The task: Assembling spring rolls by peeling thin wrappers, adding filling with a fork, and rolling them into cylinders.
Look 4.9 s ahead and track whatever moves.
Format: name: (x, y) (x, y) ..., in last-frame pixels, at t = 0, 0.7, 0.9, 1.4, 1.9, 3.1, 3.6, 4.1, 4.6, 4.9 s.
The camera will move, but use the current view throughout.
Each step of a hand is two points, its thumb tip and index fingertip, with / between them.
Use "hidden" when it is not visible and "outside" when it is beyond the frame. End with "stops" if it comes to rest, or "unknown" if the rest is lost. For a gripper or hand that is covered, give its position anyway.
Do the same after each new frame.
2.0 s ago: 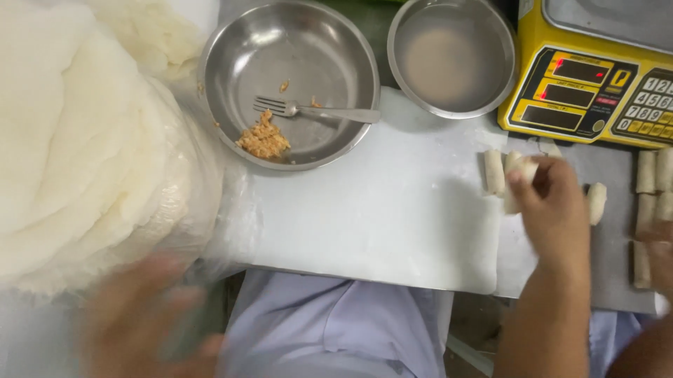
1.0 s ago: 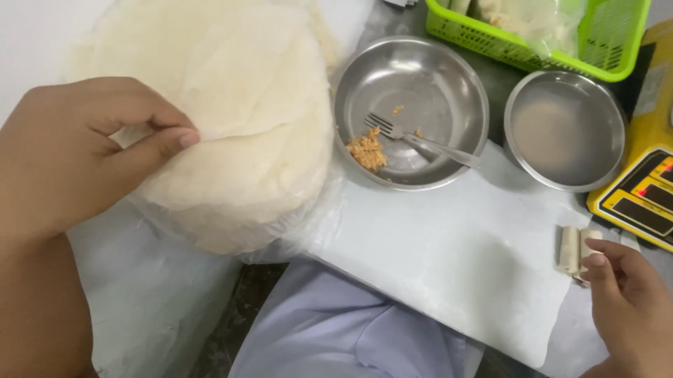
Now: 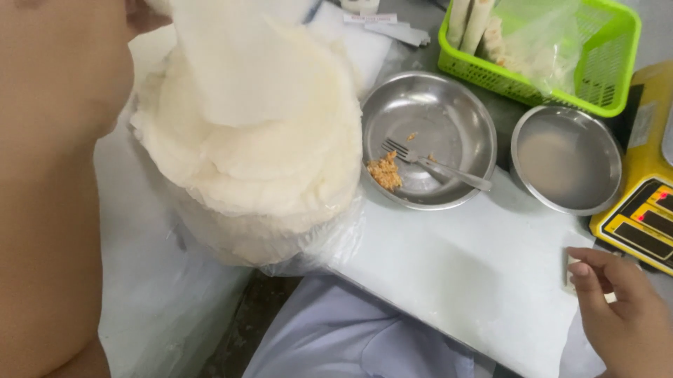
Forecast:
thin spring roll wrapper: (237, 63) outside (510, 355) (492, 339) (458, 274) (454, 280) stops
left hand: (232, 43)/(247, 48) outside/(509, 323) (453, 340)/(431, 323) (485, 297)/(471, 277) (423, 345)/(449, 324) (407, 332)/(458, 285) (409, 335)/(458, 288) (422, 328)/(455, 289) (428, 308)/(452, 291) (420, 332)/(454, 287)
right hand: (578, 263)/(576, 252) (496, 364)/(486, 333) outside/(523, 373) (556, 374)/(550, 367) (502, 322)/(515, 294) (463, 274)/(466, 237) (448, 256)/(455, 222) (435, 169)/(442, 169) (470, 163)/(458, 171) (450, 181)/(447, 189)

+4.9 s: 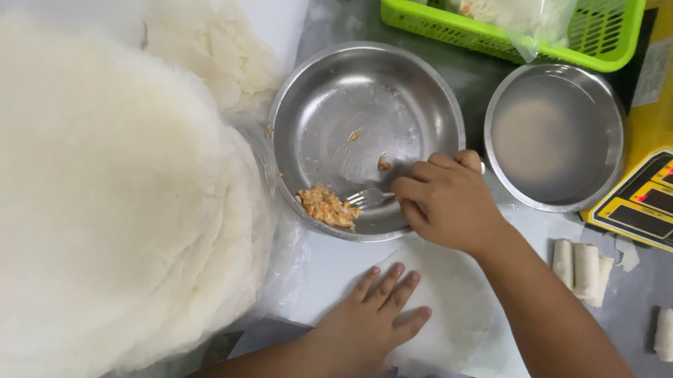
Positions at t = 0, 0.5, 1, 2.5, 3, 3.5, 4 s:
metal fork: (395, 194) (485, 292) (479, 353) (483, 298) (407, 196) (370, 174) (370, 174)
portion of orange filling: (339, 212) (436, 319) (428, 345) (419, 340) stops
left hand: (394, 362)/(427, 311) (413, 354)/(413, 353) (396, 359)/(402, 366) (406, 363)/(406, 372) (247, 312)/(276, 294) outside outside/(209, 12)
right hand: (410, 192)/(408, 203) (483, 283)/(493, 299) (476, 352)/(498, 371) (493, 308)/(507, 312) (419, 208)/(419, 178) (236, 7)/(238, 21) (246, 12)/(246, 15)

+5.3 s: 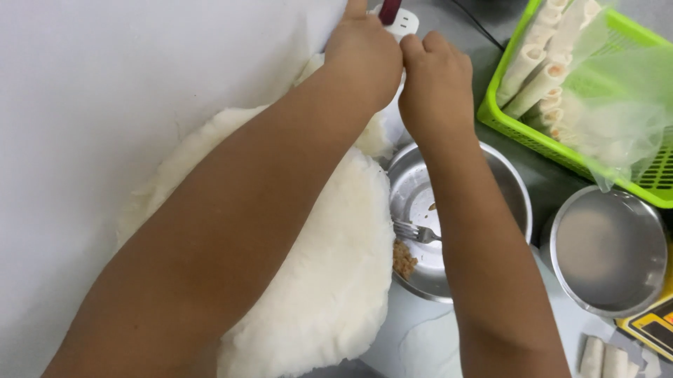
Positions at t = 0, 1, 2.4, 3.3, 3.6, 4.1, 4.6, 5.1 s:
thin spring roll wrapper: (434, 349) (434, 349) (447, 333) (438, 335) (436, 333) (436, 336) (433, 331) (441, 336)
left hand: (365, 81)/(362, 92) (469, 334)/(464, 316) (442, 362)/(458, 361) outside outside outside/(444, 375) outside/(445, 376) outside
right hand: (428, 82)/(417, 72) (507, 312)/(503, 312) outside/(480, 375) outside outside outside outside outside

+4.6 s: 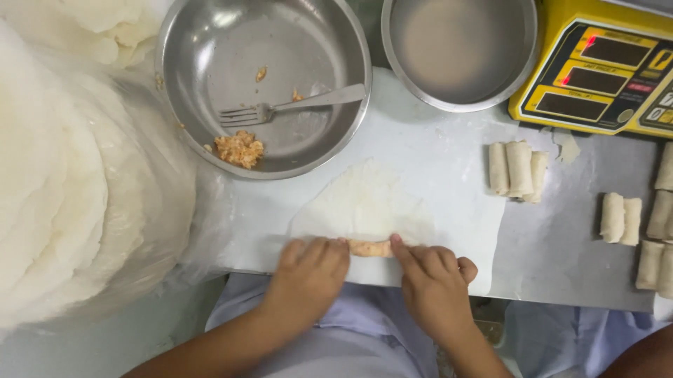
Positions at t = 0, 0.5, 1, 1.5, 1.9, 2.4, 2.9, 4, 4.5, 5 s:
thin spring roll wrapper: (365, 213) (378, 216) (390, 216) (375, 210) stops
left hand: (338, 258)/(345, 243) (337, 250)/(354, 244) (358, 264)/(375, 257) (365, 261)/(371, 259) (361, 256)/(367, 259) (365, 259)/(371, 256) (364, 259)/(369, 255) (361, 252)/(364, 253) (358, 254)/(365, 253) (354, 253)/(365, 253)
right hand: (411, 270)/(396, 239) (424, 267)/(416, 253) (428, 267)/(416, 259) (387, 265)/(377, 259) (392, 258)/(378, 245) (420, 207)/(401, 190) (372, 183)/(357, 147) (365, 208)/(350, 167) (391, 185)/(381, 154) (412, 190)/(410, 188)

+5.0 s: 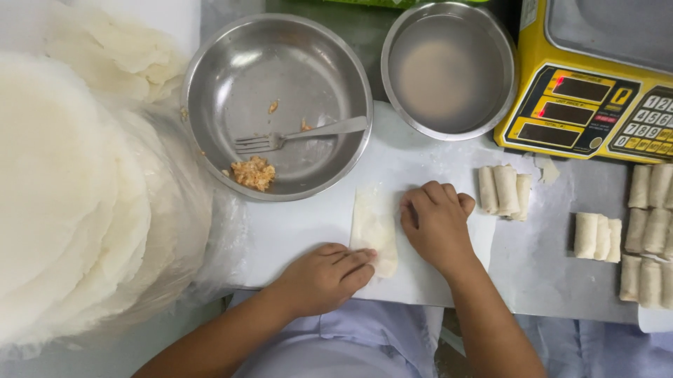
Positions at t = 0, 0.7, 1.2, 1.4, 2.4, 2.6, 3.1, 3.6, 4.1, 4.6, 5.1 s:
left hand: (357, 270)/(367, 270) (358, 271)/(365, 271) (362, 272)/(367, 272) (359, 273)/(367, 271) (362, 274)/(373, 262) (356, 277)/(364, 265) (367, 278)/(367, 268) (365, 263)/(369, 255) (363, 237)/(366, 227) (361, 236)/(366, 218) (363, 221)/(367, 207)
right hand: (408, 211)/(407, 208) (415, 208)/(398, 186) (401, 245)/(395, 221) (422, 243)/(408, 217) (392, 224)/(385, 190) (406, 244)/(393, 224) (390, 271)/(379, 261) (385, 254)/(378, 247) (386, 241)/(377, 232) (385, 235)/(382, 220) (387, 230)/(381, 219)

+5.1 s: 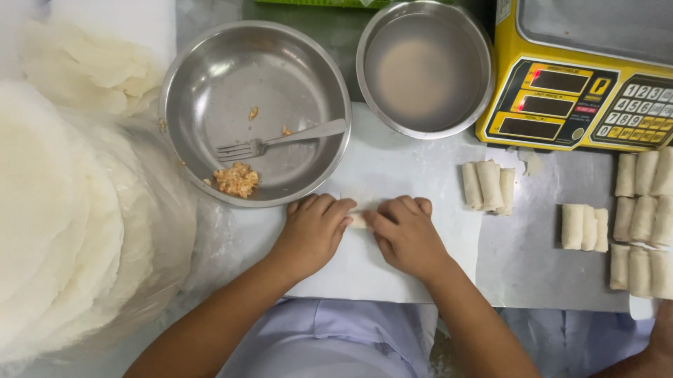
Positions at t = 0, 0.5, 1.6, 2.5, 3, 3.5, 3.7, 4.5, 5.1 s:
thin spring roll wrapper: (359, 218) (360, 207) hidden (351, 211) (397, 219) (508, 184) stops
thin spring roll wrapper: (37, 205) (37, 205) (37, 205) (37, 205) (37, 205) (37, 205) (37, 205) (246, 271) (365, 309)
left hand: (348, 221)/(352, 206) (347, 216)/(353, 201) (365, 233)/(361, 187) (354, 264)/(354, 233) (111, 312)/(148, 288) (56, 261)/(29, 231) (47, 287)/(11, 248) unknown
right hand: (373, 228)/(366, 218) (374, 217)/(370, 203) (389, 196)/(365, 170) (378, 239)/(364, 210) (396, 234)/(397, 209) (532, 194)/(525, 177) (549, 196)/(535, 181) (400, 211)/(389, 201) (400, 337)/(390, 300)

